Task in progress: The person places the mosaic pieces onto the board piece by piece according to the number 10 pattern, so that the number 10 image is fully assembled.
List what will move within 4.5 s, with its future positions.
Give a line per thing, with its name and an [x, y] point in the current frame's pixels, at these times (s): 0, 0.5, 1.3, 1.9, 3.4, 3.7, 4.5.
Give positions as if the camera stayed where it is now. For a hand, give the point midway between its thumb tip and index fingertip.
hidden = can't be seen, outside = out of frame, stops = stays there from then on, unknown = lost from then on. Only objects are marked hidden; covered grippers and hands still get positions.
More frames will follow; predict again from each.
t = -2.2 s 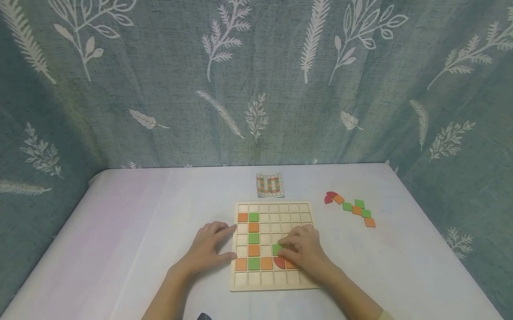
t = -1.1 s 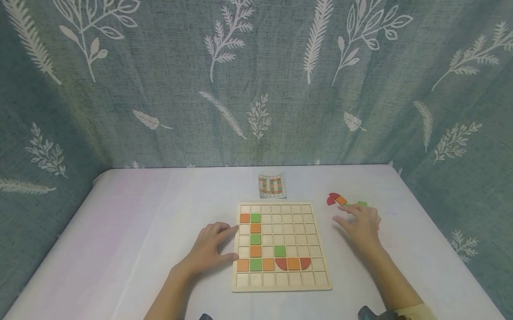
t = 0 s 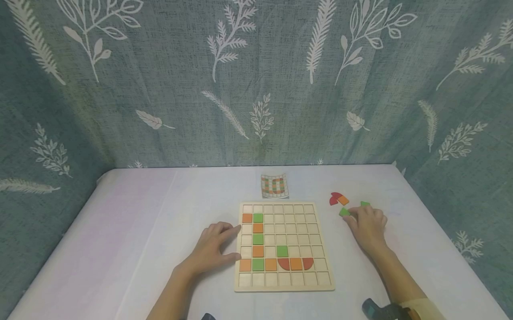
green square tile: [345, 212] [334, 221] [315, 240] [306, 250] stops
orange square tile: [362, 212] [362, 212] [362, 212] [362, 212] [362, 212] [361, 212] [352, 219]
right hand: [340, 212] [329, 221] [310, 241] [300, 250] [345, 217] [353, 213] [347, 219]

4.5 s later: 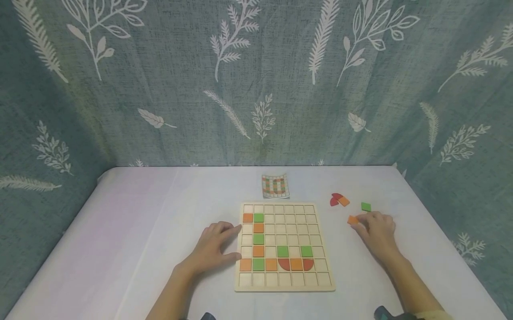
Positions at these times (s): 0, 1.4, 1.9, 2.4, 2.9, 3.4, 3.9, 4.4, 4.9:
orange square tile: [353, 220] [306, 234] [289, 239] [282, 239] stops
orange square tile: [377, 226] [377, 226] [377, 226] [377, 226] [377, 226] [377, 226] [377, 226] [377, 226] [364, 228]
right hand: [348, 220] [299, 234] [283, 237] [275, 238] [291, 229] [323, 224] [360, 222] [371, 226] [358, 228]

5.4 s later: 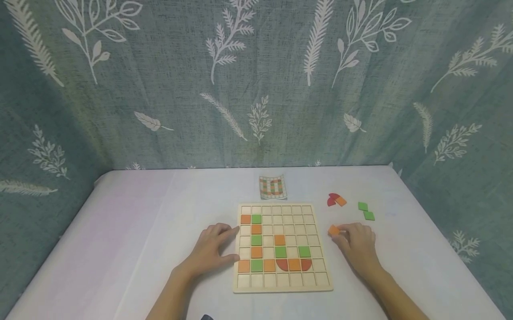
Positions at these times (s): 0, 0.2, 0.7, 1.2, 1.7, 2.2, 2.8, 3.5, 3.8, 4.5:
orange square tile: [334, 232] [320, 236] [303, 240] stops
green square tile: [369, 216] [369, 216] [369, 216] [369, 216] [369, 216] [369, 216] [368, 214] [360, 218] [348, 216] [309, 220]
right hand: [328, 232] [315, 236] [297, 238] [300, 235] [324, 226] [355, 216] [364, 216] [355, 217] [344, 216] [302, 222]

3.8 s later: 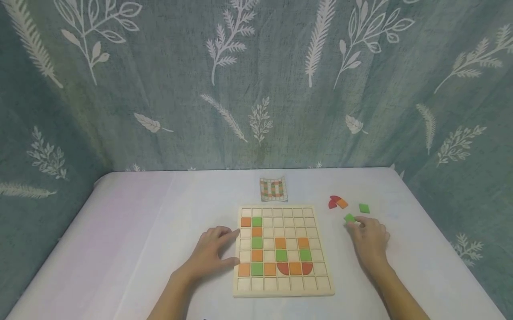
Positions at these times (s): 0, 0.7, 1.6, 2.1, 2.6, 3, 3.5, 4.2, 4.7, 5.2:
green square tile: [350, 219] [310, 223] [284, 231] [279, 232] stops
green square tile: [364, 208] [364, 208] [364, 208] [364, 208] [364, 208] [364, 208] [364, 208] [361, 209] [360, 216] [328, 222]
right hand: [345, 219] [303, 225] [278, 229] [274, 230] [288, 218] [311, 216] [347, 210] [356, 208] [354, 214] [320, 222]

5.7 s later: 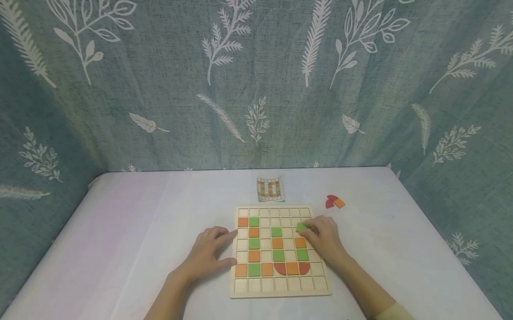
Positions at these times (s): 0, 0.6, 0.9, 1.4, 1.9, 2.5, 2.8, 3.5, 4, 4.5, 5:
red quarter-circle tile: [329, 204] [329, 204] [329, 204] [329, 204] [325, 204] [321, 206] [317, 208] [294, 216] [280, 221] [275, 221] [276, 222]
right hand: [294, 228] [292, 230] [298, 225] [321, 206] [321, 207] [316, 205] [313, 208] [288, 216] [274, 221] [270, 220] [281, 214]

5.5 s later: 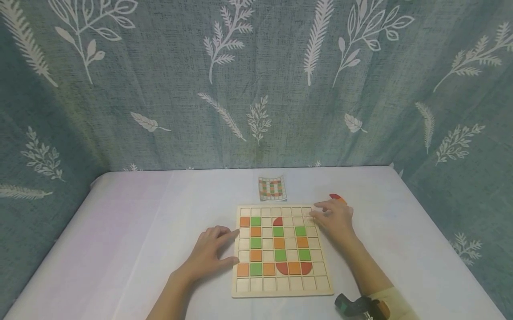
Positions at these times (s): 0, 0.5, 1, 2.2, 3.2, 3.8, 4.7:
orange square tile: [341, 201] [341, 201] [341, 202] [318, 216] [293, 221] [288, 222] [288, 221]
right hand: [305, 208] [330, 203] [338, 203] [313, 217] [286, 219] [284, 219] [321, 202]

